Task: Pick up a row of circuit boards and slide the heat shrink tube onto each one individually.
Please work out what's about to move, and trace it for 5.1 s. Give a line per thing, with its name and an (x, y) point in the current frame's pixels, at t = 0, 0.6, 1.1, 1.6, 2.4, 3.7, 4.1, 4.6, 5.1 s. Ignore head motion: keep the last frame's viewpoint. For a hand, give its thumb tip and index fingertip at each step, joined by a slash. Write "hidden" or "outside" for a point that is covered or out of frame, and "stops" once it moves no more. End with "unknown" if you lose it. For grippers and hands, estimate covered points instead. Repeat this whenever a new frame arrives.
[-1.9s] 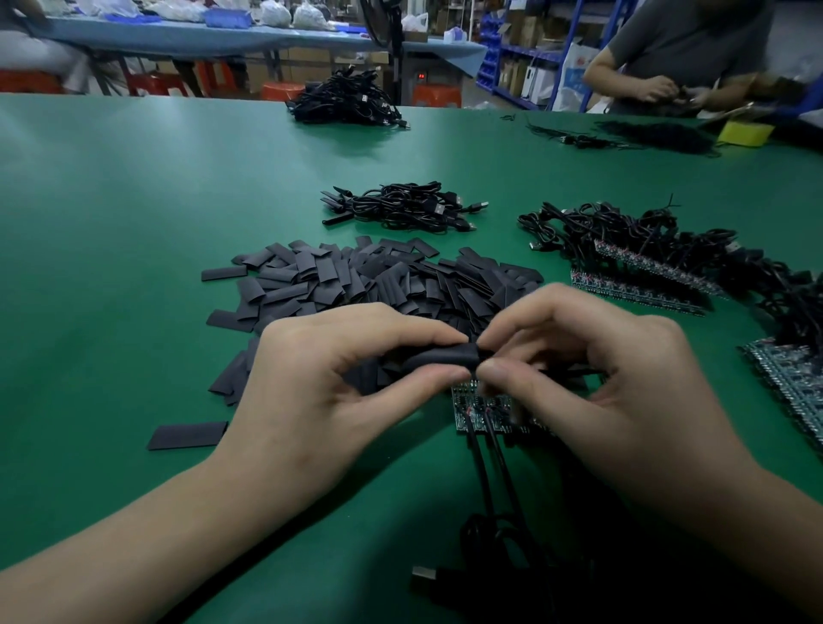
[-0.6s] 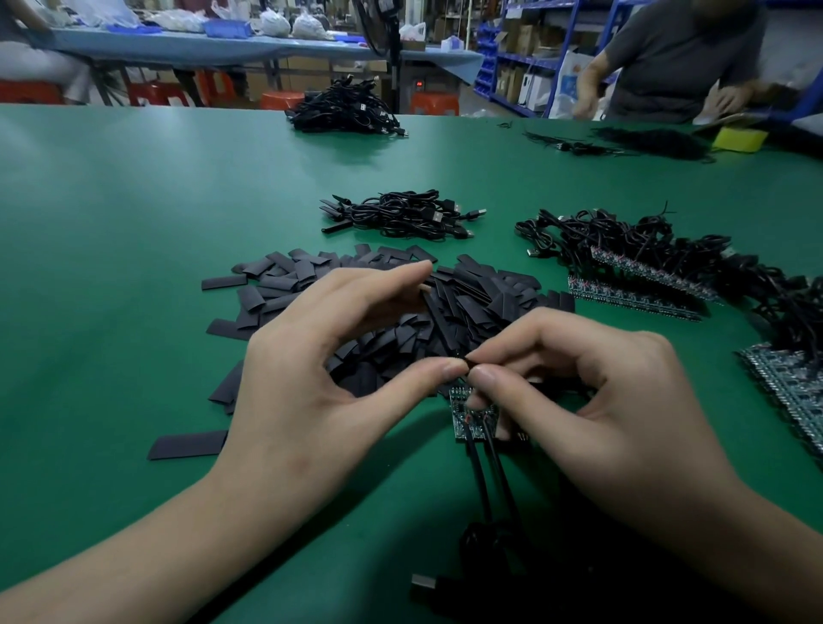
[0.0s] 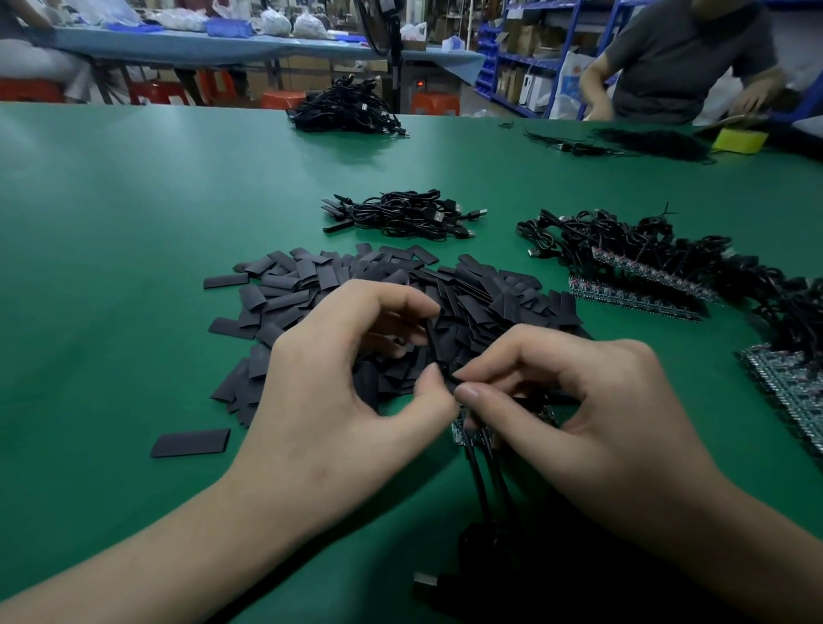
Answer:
row of green circuit boards with black cables: (482, 431) (482, 431) (482, 431) (490, 405) (465, 368) (478, 383) (492, 390) (489, 407) (489, 407)
black USB cable with sleeved circuit board: (437, 347) (431, 331) (472, 305) (399, 94) (367, 174) stops
small circuit board with black USB cable: (460, 431) (460, 431) (460, 431) (451, 405) (426, 370) (434, 387) (424, 365) (647, 129) (456, 337)
left hand: (432, 370)/(439, 313) (454, 355)/(427, 287) (435, 326)/(407, 281) (506, 422)/(473, 369) (446, 364)/(432, 361) (456, 366)/(460, 316) (437, 334)/(432, 300) (398, 318)/(399, 335) (400, 350)/(402, 336)
right hand: (460, 389)/(465, 391) (465, 398)/(467, 380) (543, 288)/(515, 305) (425, 89)/(427, 113) (403, 230)/(396, 266) (454, 365)/(457, 384) (440, 371)/(436, 360) (661, 164)/(616, 189) (467, 344)/(469, 370)

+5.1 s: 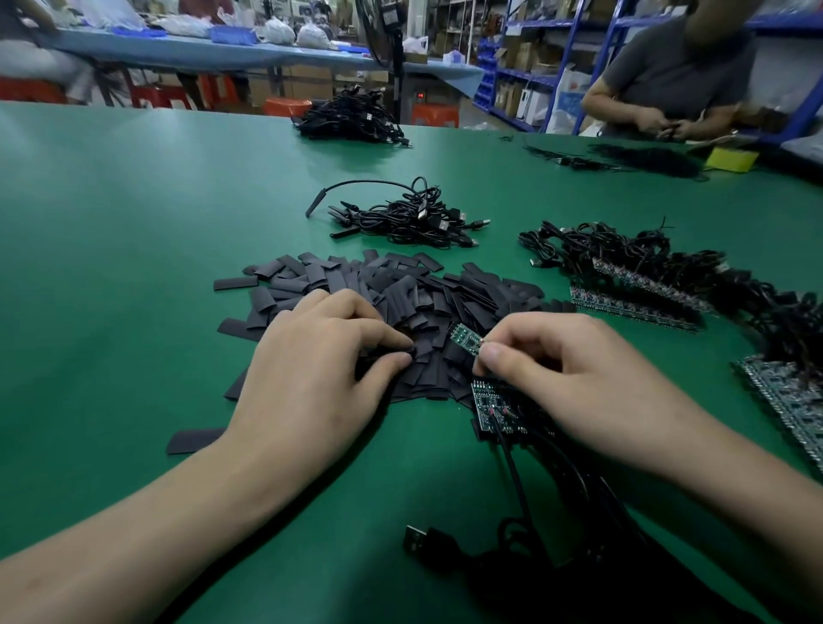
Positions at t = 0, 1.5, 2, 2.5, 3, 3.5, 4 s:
small circuit board with black USB cable: (468, 341) (478, 365) (476, 369) (468, 375) (457, 369) (450, 336) (442, 336)
black heat shrink tube: hidden (445, 363) (444, 370) (444, 378) (441, 369) (431, 329) (435, 329)
left hand: (409, 353)/(412, 340) (449, 374)/(455, 351) unknown
right hand: (478, 348)/(478, 374) (489, 354)/(503, 398) (487, 364)/(501, 404) (472, 364)/(475, 374) (480, 368)/(478, 368) (475, 364)/(477, 366) (477, 355)/(482, 363)

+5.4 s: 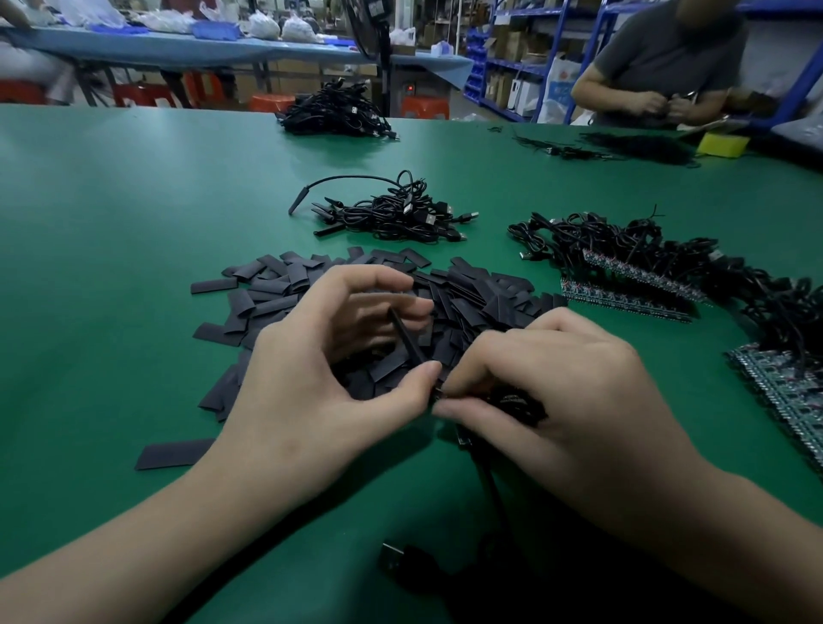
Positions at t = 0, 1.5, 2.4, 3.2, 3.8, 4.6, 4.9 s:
row of green circuit boards with black cables: (465, 435) (465, 435) (449, 403) (472, 384) (477, 383) (478, 389) (500, 388)
small circuit board with black USB cable: (411, 341) (451, 301) (357, 189) (389, 208) stops
black heat shrink tube: (406, 336) (441, 296) (338, 199) hidden hidden hidden hidden
small circuit board with black USB cable: (467, 414) (467, 414) (427, 400) (435, 391) (440, 388) (443, 395) (433, 357)
left hand: (439, 370)/(413, 286) (403, 333)/(410, 283) (479, 403)/(467, 364) (451, 376)/(432, 323) (446, 375)/(441, 324) (447, 383)/(453, 335) (436, 348)/(450, 303)
right hand: (439, 398)/(458, 395) (484, 328)/(479, 326) (359, 175)/(343, 176) (448, 363)/(455, 390) (455, 368)/(454, 391) (456, 376)/(438, 391) (470, 376)/(471, 397)

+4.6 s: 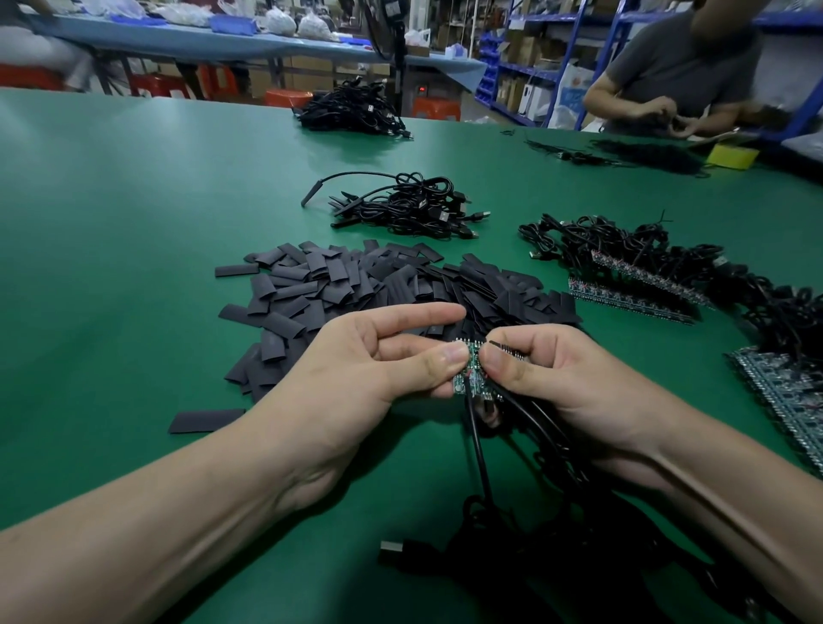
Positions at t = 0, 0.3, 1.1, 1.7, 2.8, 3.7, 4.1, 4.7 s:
row of green circuit boards with black cables: (494, 368) (514, 367) (501, 389) stops
small circuit board with black USB cable: (463, 369) (458, 331) (623, 170) (481, 317) (485, 348) (486, 369) (477, 370) (476, 352)
black heat shrink tube: hidden hidden hidden hidden (442, 344) (448, 367) (455, 367) (443, 343)
small circuit board with black USB cable: hidden (495, 373) (470, 397) stops
left hand: (464, 363)/(469, 321) (456, 328)/(469, 289) (426, 350)/(415, 315) (446, 357)/(466, 342) (447, 353)/(450, 304) (462, 381)/(465, 333) (467, 379)/(467, 337) (460, 363)/(464, 304)
right hand: (472, 357)/(454, 372) (485, 357)/(485, 377) (630, 198)/(602, 240) (470, 338)/(479, 349) (499, 339)/(504, 385) (496, 365)/(503, 405) (483, 359)/(478, 369) (499, 352)/(494, 352)

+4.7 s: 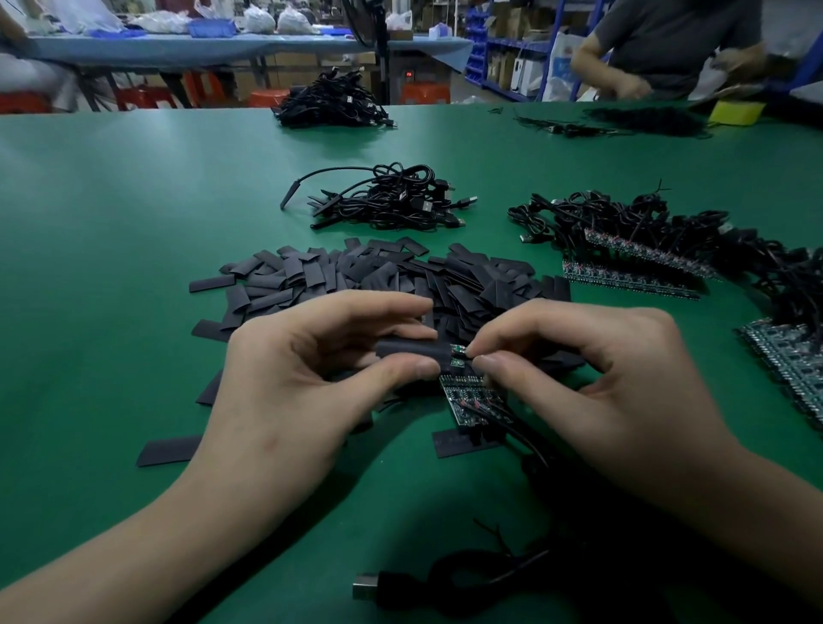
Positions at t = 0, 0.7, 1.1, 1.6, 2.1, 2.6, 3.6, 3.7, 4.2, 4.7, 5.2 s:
row of green circuit boards with black cables: (471, 400) (471, 400) (471, 400) (471, 400) (471, 400) (471, 400) (471, 400) (471, 400) (464, 405) (458, 372) (464, 374)
small circuit board with black USB cable: (453, 356) (442, 351) (431, 333) (427, 337) (431, 344) (436, 346) (323, 158) (346, 192) stops
black heat shrink tube: (414, 351) (419, 349) (417, 326) (421, 328) (426, 338) (422, 344) (291, 166) (299, 203) stops
small circuit board with black USB cable: (454, 401) (454, 401) (454, 401) (454, 401) (454, 401) (454, 401) (454, 401) (454, 401) (456, 400) (435, 366) (441, 369)
left hand: (433, 372)/(433, 307) (433, 368)/(430, 314) (422, 343)/(397, 289) (455, 372)/(421, 271) (459, 370)/(429, 292) (444, 360)/(425, 329) (420, 346)/(436, 355) (427, 355)/(431, 356) (440, 356)/(440, 370) (468, 373)/(445, 376) (448, 377)/(450, 366)
right hand: (478, 355)/(473, 355) (479, 359)/(479, 360) (469, 361)/(468, 358) (456, 375)/(467, 371) (463, 378)/(460, 362) (457, 381)/(459, 367) (326, 156)/(330, 139) (313, 173)/(315, 154) (455, 372)/(443, 364) (445, 368)/(443, 371) (468, 374)/(451, 373)

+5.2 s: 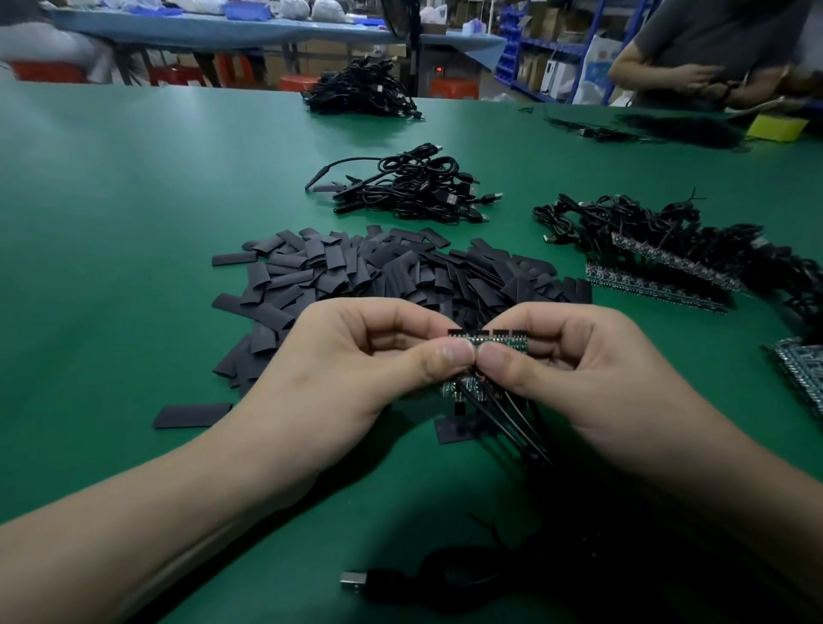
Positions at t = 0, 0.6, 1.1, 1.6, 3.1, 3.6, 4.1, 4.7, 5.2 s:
row of green circuit boards with black cables: (486, 360) (475, 393) stops
small circuit board with black USB cable: (459, 356) (449, 310) (658, 142) (527, 308) (482, 350) (495, 361) (491, 361) (471, 355) (458, 329)
black heat shrink tube: hidden hidden hidden hidden (437, 343) (449, 353) (461, 364) (455, 355) (444, 326)
left hand: (468, 363)/(470, 354) (481, 329)/(451, 318) (389, 287)/(408, 284) (426, 339)/(425, 317) (450, 353)/(449, 326) unknown
right hand: (488, 363)/(469, 361) (479, 343)/(459, 354) (679, 176)/(637, 209) (533, 322)/(559, 351) (501, 346)/(519, 393) (510, 347)/(516, 391) (488, 359)/(489, 360) (494, 359)/(495, 355) (500, 353)/(499, 351)

